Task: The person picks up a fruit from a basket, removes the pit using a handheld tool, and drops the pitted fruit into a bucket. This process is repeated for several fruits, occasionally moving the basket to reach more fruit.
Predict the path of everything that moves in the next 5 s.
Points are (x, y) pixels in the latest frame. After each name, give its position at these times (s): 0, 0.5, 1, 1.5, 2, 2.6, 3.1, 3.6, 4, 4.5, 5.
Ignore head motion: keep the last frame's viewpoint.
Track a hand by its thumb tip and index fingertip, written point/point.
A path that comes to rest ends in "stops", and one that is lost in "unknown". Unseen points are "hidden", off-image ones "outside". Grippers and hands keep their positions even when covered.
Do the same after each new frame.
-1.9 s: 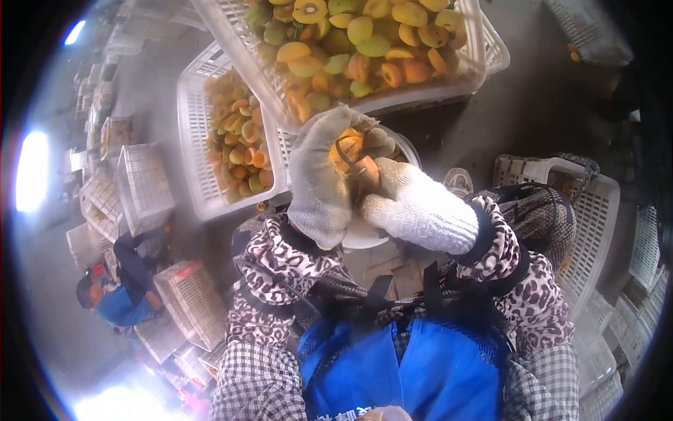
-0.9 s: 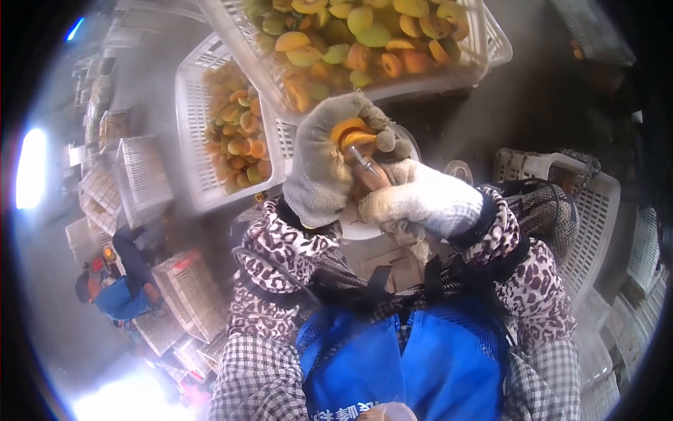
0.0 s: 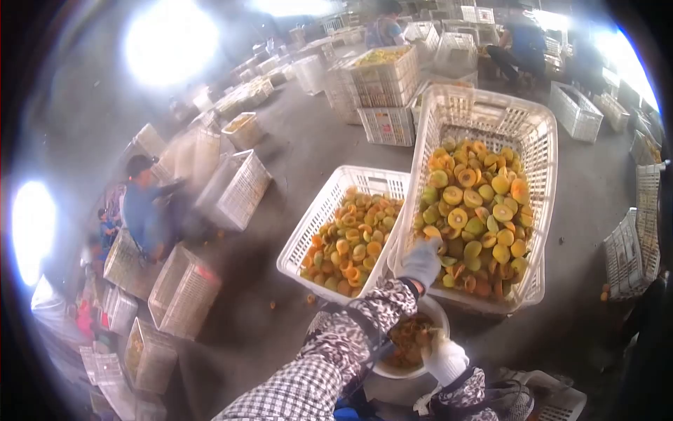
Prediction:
wooden-handled pitting tool: (433, 337) (436, 312) (430, 308) (423, 315) (427, 316) (421, 322) (427, 323) (427, 349) (418, 343) (443, 314) (425, 301)
yellow peach half: hidden (435, 284) (423, 294) (421, 297) (429, 302) (429, 306) (428, 304) hidden hidden hidden hidden
yellow peach half: hidden hidden hidden hidden hidden hidden hidden hidden hidden (431, 239) (414, 271)
left hand: (436, 248)/(434, 238) (430, 271)/(448, 266) (432, 284)/(439, 283) (426, 269)/(435, 286) (433, 272)/(441, 290) (435, 281)/(443, 301) (437, 279)/(438, 292) (407, 227)/(408, 214) (425, 245)/(427, 234) (428, 242)/(433, 234) (402, 245)/(428, 252)
right hand: (428, 342)/(435, 333) (431, 325)/(438, 318) (424, 323)/(439, 297) (414, 329)/(415, 330) (423, 333)/(428, 324) (423, 335)/(426, 333) (418, 340)/(417, 348) (422, 354)/(422, 349) (418, 352)/(424, 341) (438, 326)/(444, 317) (416, 314)/(424, 301)

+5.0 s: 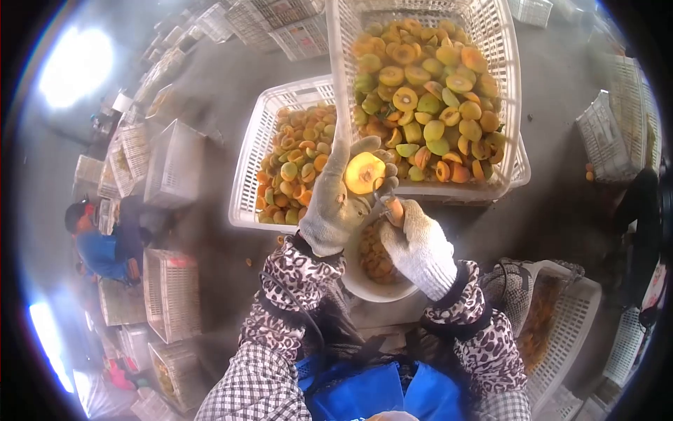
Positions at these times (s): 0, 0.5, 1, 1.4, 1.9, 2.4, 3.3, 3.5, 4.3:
wooden-handled pitting tool: (392, 207) (374, 206) (377, 219) (391, 250) (402, 249) (412, 248) (374, 204) (368, 211) (372, 219)
yellow peach half: (364, 173) (363, 187) (380, 189) (322, 178) hidden hidden hidden hidden hidden
orange peach half: hidden hidden hidden hidden hidden (337, 163) (358, 194) (357, 197) (362, 193)
left hand: (336, 144)/(375, 144) (351, 154)/(375, 170) (376, 153)/(394, 177) (323, 150)/(325, 150) (375, 179)/(382, 167) (349, 155)/(356, 149) (356, 167)/(375, 173) (354, 166)/(378, 188) (350, 160)/(375, 182)
right hand: (387, 227)/(391, 207) (378, 228)/(385, 211) (373, 242)/(365, 235) (398, 264)/(403, 257) (419, 271)/(424, 260) (406, 266)/(405, 253) (389, 223)/(395, 211) (370, 234)/(376, 224) (370, 248)/(362, 244)

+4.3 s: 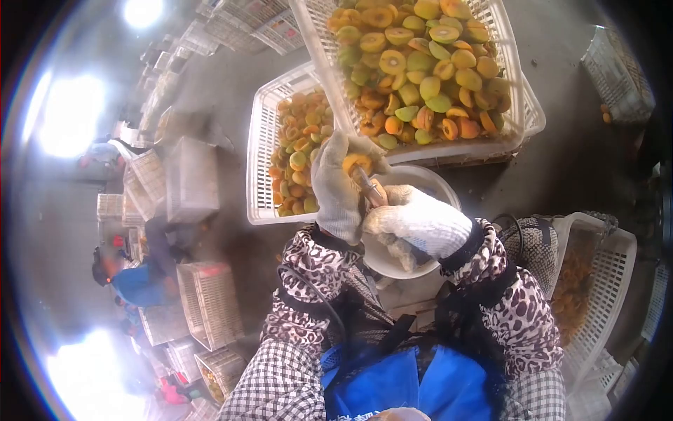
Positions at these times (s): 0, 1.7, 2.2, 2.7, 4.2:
wooden-handled pitting tool: (373, 192) hidden (444, 220) (443, 209) (383, 182)
left hand: (337, 134)/(369, 152) (380, 127)/(374, 122) (387, 111)/(380, 106) (355, 121)/(366, 119) (327, 129)/(375, 146)
right hand: (375, 223)/(369, 220) (449, 234)/(447, 222) (441, 236)/(448, 219) (441, 218)/(442, 210) (380, 210)/(391, 197)

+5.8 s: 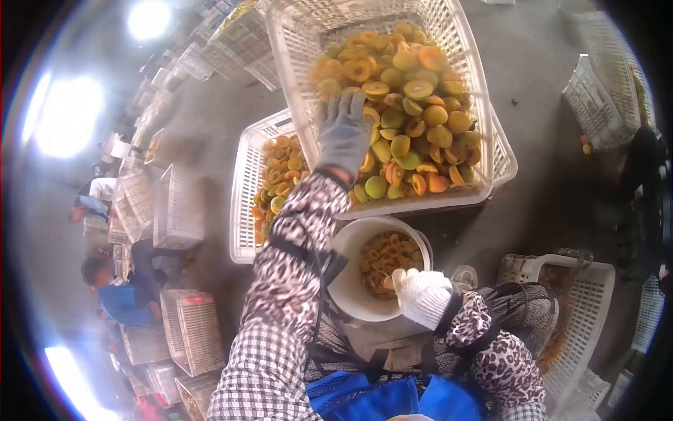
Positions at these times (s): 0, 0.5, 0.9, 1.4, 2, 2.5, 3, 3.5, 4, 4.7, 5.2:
wooden-handled pitting tool: (389, 282) (386, 229) (368, 234) (354, 242) (355, 254) (361, 262) (362, 268) (415, 265) (388, 267) (396, 220) (369, 224)
yellow peach half: hidden (347, 194) (348, 227) (338, 234) (343, 241) (355, 241) (345, 240) (284, 214) hidden hidden hidden
yellow-green peach half: (375, 89) (375, 89) (375, 89) (375, 89) (375, 89) (375, 89) (375, 89) (375, 89) (375, 89) (341, 182) (339, 204)
left hand: (367, 118)/(359, 96) (353, 188)/(354, 180) (328, 198)/(351, 203) (314, 205)/(347, 217) (321, 206)/(356, 223) (343, 211)/(364, 231) (340, 206)/(345, 224) (290, 199)/(282, 198) (381, 124)/(381, 101) (350, 181)/(348, 162) (326, 179)/(346, 175)
right hand: (395, 285)/(405, 282) (382, 246)/(388, 228) (368, 254)/(375, 239) (355, 268)/(355, 260) (349, 273)/(349, 272) (355, 289)/(349, 285) (367, 297)/(356, 295) (423, 272)/(427, 265) (395, 272)/(408, 267) (394, 237)/(404, 220) (368, 242)/(369, 234)

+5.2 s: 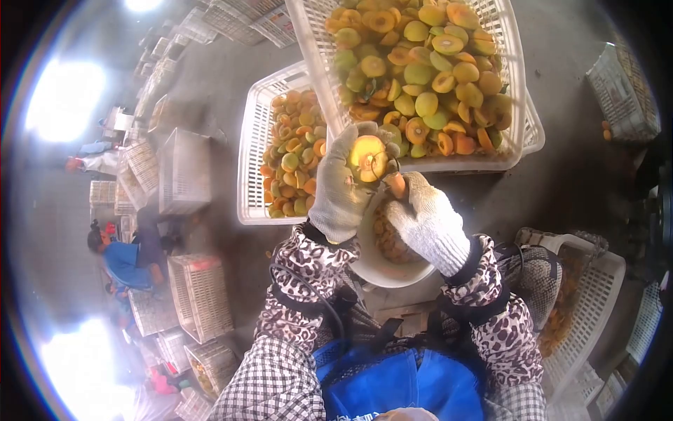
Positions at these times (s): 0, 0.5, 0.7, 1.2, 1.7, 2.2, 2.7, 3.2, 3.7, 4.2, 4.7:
wooden-handled pitting tool: (395, 182) (383, 187) (382, 187) (388, 188) (379, 203) (378, 213) (386, 240) (425, 244) (411, 191) (397, 188) (398, 203)
yellow-green peach half: (367, 158) (369, 169) (367, 174) (369, 164) (365, 181) (374, 188) (350, 185) hidden hidden hidden hidden
green-skinned peach half: (390, 134) (390, 134) (390, 134) (390, 134) (390, 134) (390, 134) (390, 134) (377, 139) (359, 147) (373, 179) (388, 182)
left hand: (350, 130)/(372, 127) (357, 145)/(373, 142) (373, 164)/(374, 151) (381, 177)/(378, 143) (350, 139)/(382, 158) (387, 157)/(392, 180) (350, 146)/(352, 165) (390, 149)/(391, 123) (333, 132)/(365, 118) (385, 167)/(391, 152) (384, 154)/(400, 155)
right hand: (394, 202)/(395, 193) (387, 208)/(391, 196) (392, 204)/(398, 194) (374, 211)/(376, 205) (374, 230)/(370, 233) (373, 235)/(369, 243) (388, 271)/(384, 267) (438, 255)/(439, 251) (405, 209)/(412, 190) (401, 215)/(414, 198) (393, 221)/(393, 216)

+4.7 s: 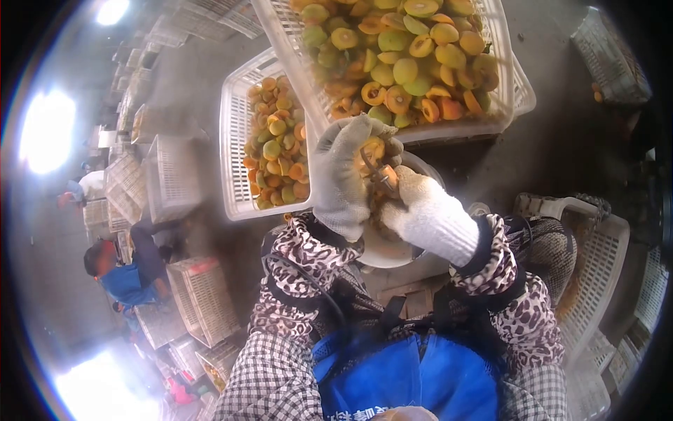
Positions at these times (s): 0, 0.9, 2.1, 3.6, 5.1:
wooden-handled pitting tool: (385, 177) (391, 185) (417, 221) (386, 184) (411, 208)
green-skinned peach half: (369, 155) (383, 160) hidden hidden hidden
left hand: (361, 124)/(380, 123) (376, 128)/(392, 137) (393, 99)/(380, 87) (357, 124)/(395, 144) (389, 114)/(386, 89)
right hand: (381, 197)/(381, 191) (393, 214)/(391, 209) (426, 228)/(429, 221) (390, 210)/(393, 198) (425, 218)/(430, 213)

